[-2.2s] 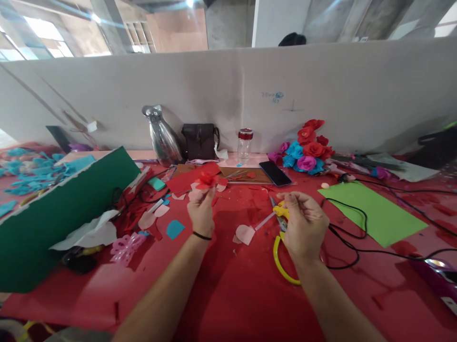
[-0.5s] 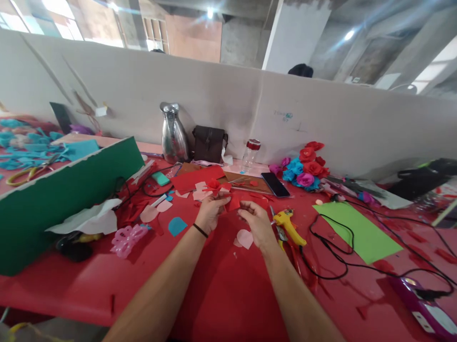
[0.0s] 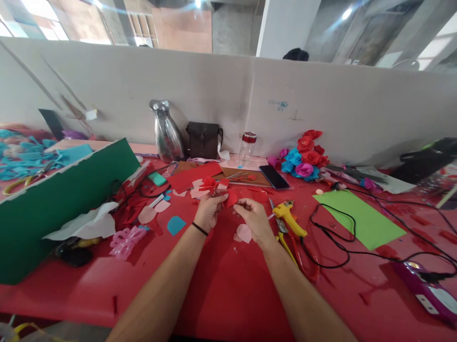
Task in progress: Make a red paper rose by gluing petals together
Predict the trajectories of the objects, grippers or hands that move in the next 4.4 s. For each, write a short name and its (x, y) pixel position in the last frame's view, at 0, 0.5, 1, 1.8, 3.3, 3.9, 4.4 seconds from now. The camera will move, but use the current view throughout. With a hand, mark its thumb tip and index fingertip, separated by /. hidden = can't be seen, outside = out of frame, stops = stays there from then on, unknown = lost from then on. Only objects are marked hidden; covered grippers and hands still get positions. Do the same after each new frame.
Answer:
red paper rose: (208, 184) (212, 186) (214, 186) (220, 188) (215, 185) (222, 186) (216, 186)
red paper petals: (232, 199) (234, 200) (236, 198) (240, 196) (238, 196) (241, 199) (237, 200)
left hand: (230, 195)/(226, 194) (234, 196)/(230, 195) (234, 196)/(229, 192) (239, 200)/(239, 201) (235, 196)/(231, 198) (239, 199)/(232, 200) (235, 198)/(227, 197)
right hand: (234, 206)/(234, 205) (235, 205)/(234, 206) (236, 203)/(236, 205) (242, 202)/(239, 204) (237, 203)/(238, 198) (249, 194)/(246, 194) (250, 194)/(248, 196)

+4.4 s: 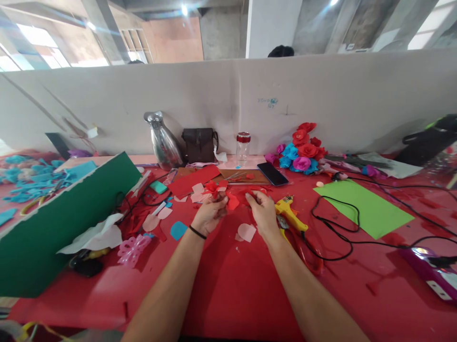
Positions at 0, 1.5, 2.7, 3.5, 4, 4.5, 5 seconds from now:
left hand: (231, 199)/(225, 199) (239, 202)/(236, 204) (234, 201)/(232, 203) (230, 196)/(228, 197) (239, 198)/(236, 195) (238, 197)/(233, 201) (233, 193)/(227, 198)
right hand: (247, 193)/(245, 195) (241, 201)/(236, 197) (242, 196)/(239, 199) (255, 191)/(249, 191) (245, 193)/(244, 196) (246, 193)/(243, 195) (238, 205)/(237, 200)

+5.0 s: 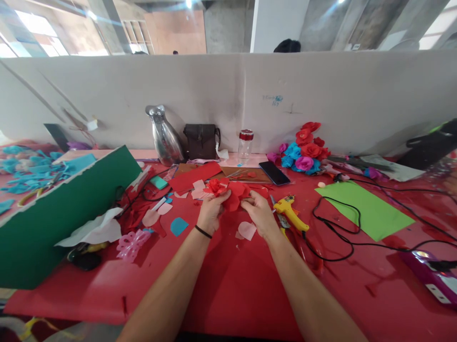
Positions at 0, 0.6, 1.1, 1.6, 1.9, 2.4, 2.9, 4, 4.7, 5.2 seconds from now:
red paper rose: (215, 188) (218, 187) (218, 183) (218, 183) (220, 184) (222, 189) (220, 187) (225, 187) stops
yellow glue gun: (289, 213) (289, 213) (283, 206) (301, 204) (318, 212) (316, 222) stops
yellow and red handled scissors: (288, 231) (288, 231) (288, 231) (288, 231) (288, 231) (288, 238) (300, 265) (287, 258) (283, 256) (277, 252)
red paper petals: (236, 195) (239, 195) (237, 194) (239, 200) (240, 200) (240, 207) (237, 205) (243, 207) (240, 212) (238, 212)
left hand: (234, 191)/(229, 196) (239, 194)/(234, 195) (239, 196)/(233, 192) (236, 195)/(233, 193) (238, 197)/(233, 192) (240, 203)/(232, 203) (238, 201)/(232, 199) (244, 204)/(239, 202) (246, 204)/(234, 205) (245, 203)/(238, 201)
right hand: (240, 203)/(239, 197) (241, 201)/(237, 200) (274, 205)/(274, 198) (309, 215)/(304, 208) (334, 217)/(324, 211) (295, 254)/(292, 233) (309, 274)/(287, 263) (284, 252)/(271, 250) (273, 248)/(271, 250) (268, 248)/(270, 245)

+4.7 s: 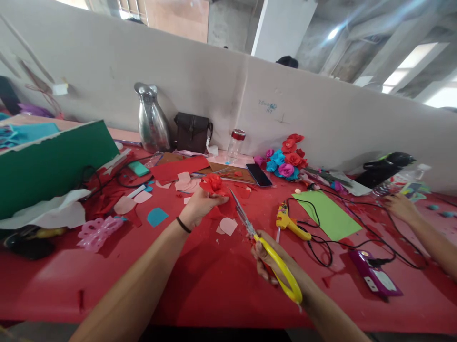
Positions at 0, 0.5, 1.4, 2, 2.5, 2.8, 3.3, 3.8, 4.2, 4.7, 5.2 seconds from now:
red paper rose: (212, 183) (213, 184) (208, 180) (200, 178) (192, 176) (181, 170) (214, 180) (213, 179) (212, 179) (216, 183) (210, 179)
yellow and red handled scissors: (264, 247) (258, 244) (255, 228) (261, 239) stops
red paper petals: (227, 205) (225, 205) (220, 207) (220, 207) (210, 194) (208, 203) (231, 192) (229, 189) (232, 190) stops
left hand: (233, 199)/(220, 199) (231, 199)/(224, 196) (218, 196)/(213, 193) (210, 193)/(203, 190) (205, 183)/(202, 184) (199, 178)/(194, 180) (231, 196)/(224, 198) (230, 194)/(220, 199) (228, 194)/(220, 198) (231, 197)/(227, 198) (224, 195)/(220, 195)
right hand: (254, 241)/(250, 245) (250, 242)/(249, 241) (254, 233)/(258, 221) (227, 215)/(230, 214) (219, 193)/(219, 189) (219, 215)/(219, 216) (231, 198)/(231, 205) (230, 199)/(230, 197) (239, 194)/(239, 197) (236, 194)/(235, 195) (244, 192)/(245, 194)

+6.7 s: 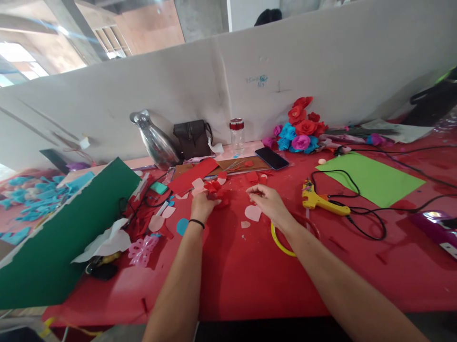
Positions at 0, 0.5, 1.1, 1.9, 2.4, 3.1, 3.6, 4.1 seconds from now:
red paper rose: (212, 187) (209, 180) (210, 179) (183, 179) (220, 183) (226, 182) (235, 178) (250, 182)
red paper petals: (241, 194) (241, 192) (236, 246) (236, 246) (245, 183) (255, 178) (247, 181) (253, 188)
left hand: (220, 202)/(215, 199) (227, 188)/(221, 190) (228, 188)/(221, 189) (205, 180)/(197, 183) (237, 188)/(233, 187) (244, 191)/(242, 191) (242, 189)/(240, 195) (253, 197)/(254, 197)
right hand: (250, 196)/(247, 193) (246, 195)/(245, 190) (242, 197)/(242, 198) (235, 237)/(231, 242) (242, 191)/(242, 187) (258, 179)/(259, 184) (245, 190)/(244, 188) (254, 194)/(250, 193)

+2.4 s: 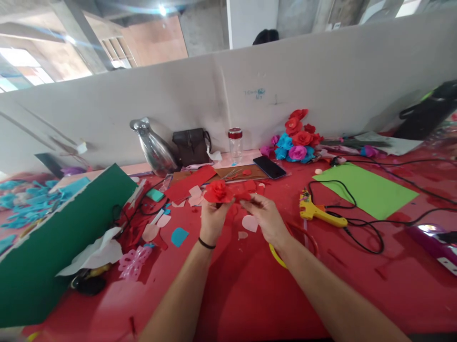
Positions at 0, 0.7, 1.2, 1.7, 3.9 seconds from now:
red paper rose: (217, 193) (223, 192) (233, 188) (247, 193) hidden
red paper petals: (242, 194) (252, 189) (244, 192) (251, 200) (244, 197)
left hand: (234, 198)/(231, 197) (241, 202)/(239, 201) (240, 199)/(238, 205) (251, 208)/(252, 207) unknown
right hand: (239, 202)/(239, 197) (255, 190)/(256, 195) (242, 201)/(242, 199) (252, 205)/(248, 204) (249, 198)/(251, 199)

